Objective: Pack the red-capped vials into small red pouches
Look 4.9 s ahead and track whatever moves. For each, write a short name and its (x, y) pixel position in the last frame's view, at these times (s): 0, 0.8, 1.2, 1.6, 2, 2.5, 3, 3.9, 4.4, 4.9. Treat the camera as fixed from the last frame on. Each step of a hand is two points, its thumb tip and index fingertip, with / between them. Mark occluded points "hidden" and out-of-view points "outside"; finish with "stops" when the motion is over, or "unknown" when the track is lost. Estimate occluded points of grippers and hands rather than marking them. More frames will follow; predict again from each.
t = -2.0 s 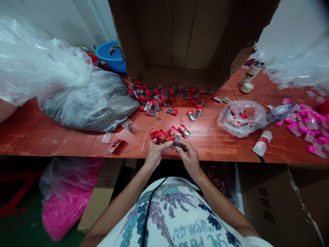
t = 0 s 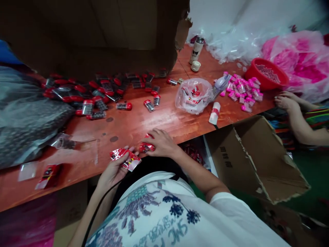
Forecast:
bunch of red pouches: (125, 158) (127, 148) (115, 146) (106, 147) (105, 147) (103, 149) (97, 147) (95, 148) (97, 150) (96, 151)
red-capped vial: (149, 106) (149, 106) (149, 106) (145, 108) (132, 139) (132, 142) (130, 143) (131, 144) (132, 146) (134, 143)
left hand: (129, 155)/(128, 147) (138, 146)/(134, 144) (126, 144)/(122, 140) (114, 140)/(109, 140) (111, 139)/(105, 140) (113, 139)/(108, 140) (115, 144)/(110, 143) (115, 147)/(106, 137) (115, 148)/(106, 141) (110, 146)/(105, 142)
right hand: (148, 152)/(143, 141) (145, 149)/(144, 141) (131, 141)/(117, 137) (144, 114)/(143, 108) (129, 144)/(127, 137) (129, 149)/(125, 140) (128, 151)/(124, 142) (131, 152)/(123, 141) (132, 153)/(123, 143) (132, 150)/(127, 141)

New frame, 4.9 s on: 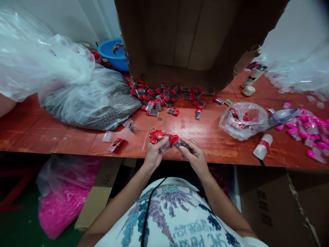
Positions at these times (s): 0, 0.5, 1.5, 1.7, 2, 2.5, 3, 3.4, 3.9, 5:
bunch of red pouches: (158, 139) (159, 139) (162, 140) (161, 141) (160, 141) (164, 139) (165, 140) (165, 141) (164, 142) (163, 134)
red-capped vial: (179, 143) (177, 145) (180, 146) (179, 147) (179, 146) (179, 145) (178, 144) (176, 143) (183, 139) (183, 134)
left hand: (168, 138)/(164, 134) (168, 136)/(164, 136) (173, 142)/(169, 140) (173, 144)/(170, 141) (172, 145)/(167, 140) (174, 145)/(170, 142) (176, 147)/(173, 143) (176, 147)/(174, 144) (169, 145)/(169, 140) (169, 135)/(166, 133)
right hand: (181, 148)/(178, 139) (180, 151)/(177, 143) (181, 150)/(178, 143) (179, 151)/(176, 144) (179, 151)/(177, 144) (179, 150)/(177, 143) (178, 149)/(178, 142) (176, 150)/(175, 141) (184, 142)/(187, 141) (195, 116)/(196, 111)

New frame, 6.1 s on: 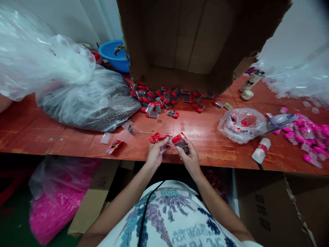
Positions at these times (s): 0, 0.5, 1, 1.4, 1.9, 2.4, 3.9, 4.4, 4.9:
bunch of red pouches: (159, 140) (160, 139) (163, 139) (163, 139) (166, 142) (168, 146) (158, 136) (161, 135) (160, 138)
red-capped vial: (180, 143) (179, 144) (180, 146) (180, 147) (177, 145) (186, 139) (193, 136) stops
red-capped vial: (200, 108) (200, 108) (200, 108) (200, 108) (200, 108) (200, 108) (201, 119) (180, 135) (182, 137)
left hand: (169, 139)/(167, 138) (170, 139)/(167, 137) (176, 145)/(171, 137) (177, 146)/(172, 142) (177, 149)/(175, 142) (175, 146)/(173, 142) (162, 133)/(160, 130) (166, 132)/(165, 131) (168, 134)/(165, 133)
right hand: (179, 148)/(181, 136) (178, 149)/(178, 139) (177, 151)/(177, 143) (177, 150)/(178, 144) (179, 151)/(178, 137) (190, 142)/(190, 135) (199, 121)/(199, 115) (181, 134)/(185, 127) (184, 135)/(187, 132)

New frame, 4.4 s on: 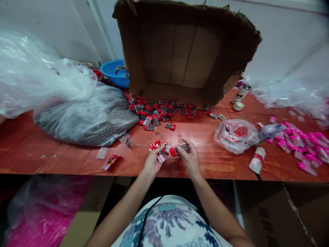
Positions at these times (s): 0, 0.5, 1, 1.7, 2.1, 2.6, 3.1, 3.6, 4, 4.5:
bunch of red pouches: (159, 149) (158, 152) (159, 153) (157, 153) (158, 153) (159, 153) (158, 150) (161, 155) (164, 157) (166, 158)
red-capped vial: (178, 150) (180, 151) (179, 155) (176, 159) (177, 156) (175, 156) (174, 158) (174, 159) (183, 151) (182, 157)
left hand: (164, 146)/(163, 144) (166, 148)/(163, 147) (166, 148)/(163, 148) (166, 150)/(163, 149) (168, 153)/(166, 151) (170, 158)/(167, 151) (168, 154)/(165, 151) (172, 158)/(169, 155) (170, 154)/(171, 152) (172, 153)/(170, 151)
right hand: (179, 148)/(183, 140) (182, 148)/(185, 144) (180, 151)/(182, 146) (177, 154)/(179, 148) (180, 153)/(184, 151) (175, 158)/(177, 152) (172, 164)/(173, 152) (172, 166)/(173, 152) (185, 154)/(186, 147) (186, 156)/(185, 150)

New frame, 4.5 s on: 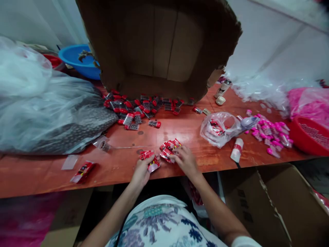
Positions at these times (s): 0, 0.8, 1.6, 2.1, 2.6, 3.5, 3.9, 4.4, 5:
bunch of red pouches: (150, 161) (149, 159) (142, 158) (134, 161) (132, 163) (135, 161) (137, 162) (141, 162) (144, 161)
red-capped vial: (197, 110) (197, 110) (187, 138) (160, 161) (159, 163) (158, 165) (159, 166) stops
left hand: (157, 155)/(155, 152) (155, 156)/(151, 149) (151, 154)/(147, 154) (144, 154)/(140, 156) (143, 156)/(139, 157) (149, 162)/(143, 158) (152, 165)/(147, 161) (155, 168)/(150, 156) (157, 165)/(152, 161)
right hand: (172, 156)/(171, 150) (185, 126)/(181, 122) (183, 143)/(184, 136) (158, 167)/(158, 159) (157, 171)/(158, 158) (156, 173)/(155, 161) (157, 173)/(155, 161) (158, 171)/(160, 162) (159, 172)/(160, 165)

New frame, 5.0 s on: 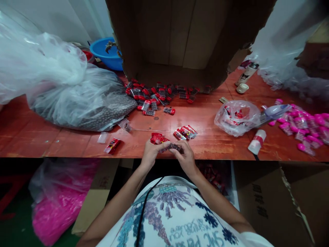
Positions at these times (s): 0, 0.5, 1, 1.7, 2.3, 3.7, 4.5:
red-capped vial: (174, 146) (175, 144) (175, 143) (174, 142) (179, 132) hidden hidden
handful of red-capped vials: hidden hidden hidden hidden hidden (159, 97) (173, 118)
left hand: (170, 143)/(166, 140) (172, 145)/(169, 142) (173, 144)/(170, 142) (175, 144)/(172, 142) (166, 144)/(167, 139) (162, 141)/(162, 142) (158, 138)/(157, 139)
right hand: (172, 150)/(173, 145) (174, 147)/(176, 143) (175, 146)/(177, 142) (173, 148)/(174, 138) (176, 136)/(178, 126) (152, 104)/(154, 95) (177, 123)/(174, 115)

